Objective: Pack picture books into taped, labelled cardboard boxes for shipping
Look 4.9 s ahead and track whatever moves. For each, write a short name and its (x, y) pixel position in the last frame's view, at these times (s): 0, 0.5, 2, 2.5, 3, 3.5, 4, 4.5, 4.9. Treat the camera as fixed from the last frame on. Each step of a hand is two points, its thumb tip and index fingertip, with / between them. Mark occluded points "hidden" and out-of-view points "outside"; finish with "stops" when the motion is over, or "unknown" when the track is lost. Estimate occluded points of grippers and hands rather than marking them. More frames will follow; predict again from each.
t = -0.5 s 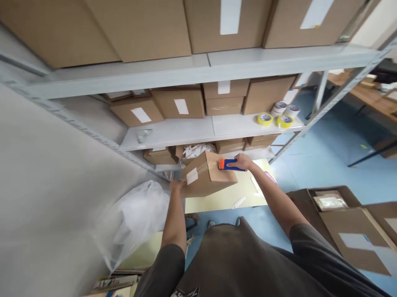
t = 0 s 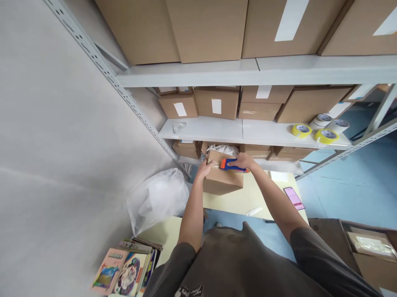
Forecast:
taped cardboard box: (223, 173) (238, 174) (243, 172) (244, 173) (250, 181) (244, 186) (241, 183) (240, 179) (240, 179)
blue and orange tape dispenser: (232, 165) (246, 165) (271, 194) stops
left hand: (214, 161)/(212, 159) (228, 160)/(227, 160) (232, 164)/(231, 164) (235, 164)/(232, 163) (235, 163)/(236, 168) (228, 183)/(226, 182) (229, 193)/(225, 188) (241, 173)/(240, 167) (270, 166)/(269, 162)
right hand: (228, 165)/(236, 165) (241, 164)/(249, 164) (269, 198)/(269, 197) (258, 172)/(261, 172) (276, 179)/(273, 181) (269, 199)/(263, 200) (257, 202)/(257, 197) unknown

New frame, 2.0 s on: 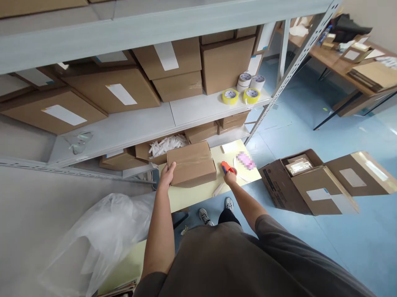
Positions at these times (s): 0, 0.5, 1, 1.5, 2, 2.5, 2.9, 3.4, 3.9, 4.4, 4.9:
taped cardboard box: (192, 164) (191, 166) (195, 174) (195, 181) (196, 175) (193, 173) stops
strip of white labels: (230, 148) (230, 148) (230, 148) (230, 148) (230, 148) (230, 148) (230, 148) (227, 145) (226, 146) (230, 141) (226, 140)
left hand: (174, 163)/(175, 163) (176, 162)/(176, 161) (169, 165)/(177, 167) (175, 187)/(176, 184) (186, 192)/(183, 187) (186, 169)/(184, 163) (214, 147)/(212, 143) (223, 148)/(222, 149) (221, 148)/(221, 151) (227, 141)/(224, 140) (222, 138)/(221, 140)
right hand: (226, 175)/(226, 173) (201, 161)/(207, 157) (215, 163)/(217, 164) (219, 183)/(217, 184) (214, 186)/(215, 180) unknown

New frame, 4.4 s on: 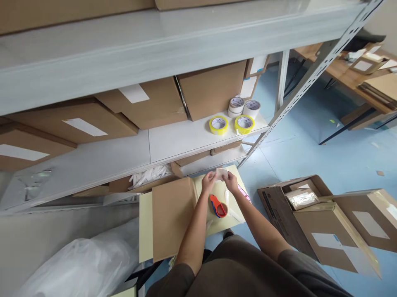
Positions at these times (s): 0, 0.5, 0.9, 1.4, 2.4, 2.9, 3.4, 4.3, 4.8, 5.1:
strip of white labels: (221, 174) (215, 178) (217, 182) (219, 182) (222, 180) (229, 181) (219, 178) stops
white shipping label: hidden hidden (204, 182) (206, 183) (206, 182) (203, 182) (200, 182) (169, 209) (149, 232) (152, 236)
left hand: (218, 175)/(215, 172) (210, 177)/(210, 177) (201, 178)/(200, 179) stops
right hand: (222, 175)/(221, 176) (220, 179)/(218, 172) (217, 180)/(220, 179) (218, 180)/(221, 179) (218, 176)/(219, 177) (219, 177)/(220, 176) (226, 178)/(219, 175) (181, 225)/(185, 222) (166, 251)/(168, 248) (168, 254)/(172, 252)

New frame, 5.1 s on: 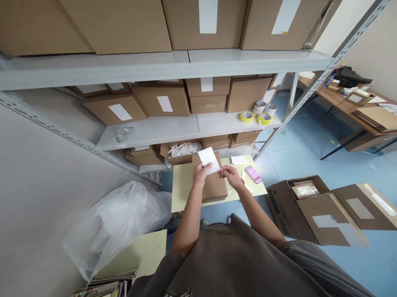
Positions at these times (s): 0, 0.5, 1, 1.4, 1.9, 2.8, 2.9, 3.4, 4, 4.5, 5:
white shipping label: (209, 161) (213, 160) (223, 168) (223, 170) (223, 170) (226, 164) (226, 164) (230, 165) (212, 154) (171, 169) (165, 170)
white label backing paper: hidden hidden hidden hidden hidden hidden hidden (237, 159) (242, 161) (189, 158) hidden
left hand: (214, 163)/(211, 162) (217, 162)/(214, 161) (225, 168)/(223, 167) (225, 169)/(224, 167) (226, 167)/(224, 167) (224, 164)/(224, 166) (226, 165)/(224, 166) (231, 164)/(229, 165) (208, 154)/(206, 155) (166, 168)/(169, 171) (166, 170)/(168, 172)
right hand: (220, 170)/(220, 172) (224, 170)/(224, 171) (226, 167)/(225, 171) (225, 167)/(224, 171) (226, 166)/(224, 170) (227, 167)/(227, 168) (228, 168)/(228, 168) (234, 164)/(233, 166) (246, 162)/(248, 161) (188, 155)/(191, 155) (190, 151)/(192, 153)

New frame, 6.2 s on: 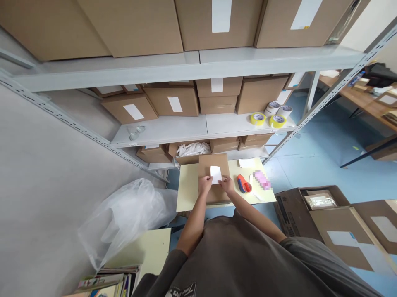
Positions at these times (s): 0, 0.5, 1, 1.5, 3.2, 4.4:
taped cardboard box: (215, 177) (215, 177) (215, 177) (215, 177) (191, 179) (328, 205)
left hand: (212, 177)/(213, 180) (212, 179)/(212, 181) (213, 179)/(208, 181) (214, 178)/(213, 171) (183, 188)/(182, 181) (310, 198)/(311, 187)
right hand: (217, 180)/(220, 178) (218, 183)/(222, 179) (220, 185)/(223, 183) (219, 188)/(216, 182) (204, 190)/(209, 177) (331, 231)/(350, 235)

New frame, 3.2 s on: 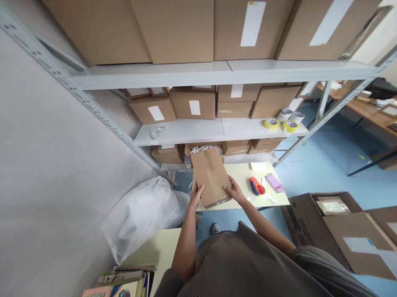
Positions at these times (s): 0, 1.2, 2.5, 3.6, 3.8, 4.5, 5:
taped cardboard box: (210, 177) (352, 203) outside outside outside outside outside
left hand: (204, 184)/(201, 178) (332, 196)/(331, 186) outside outside outside outside outside
right hand: (224, 186)/(227, 175) (357, 228)/(375, 233) outside outside outside outside outside

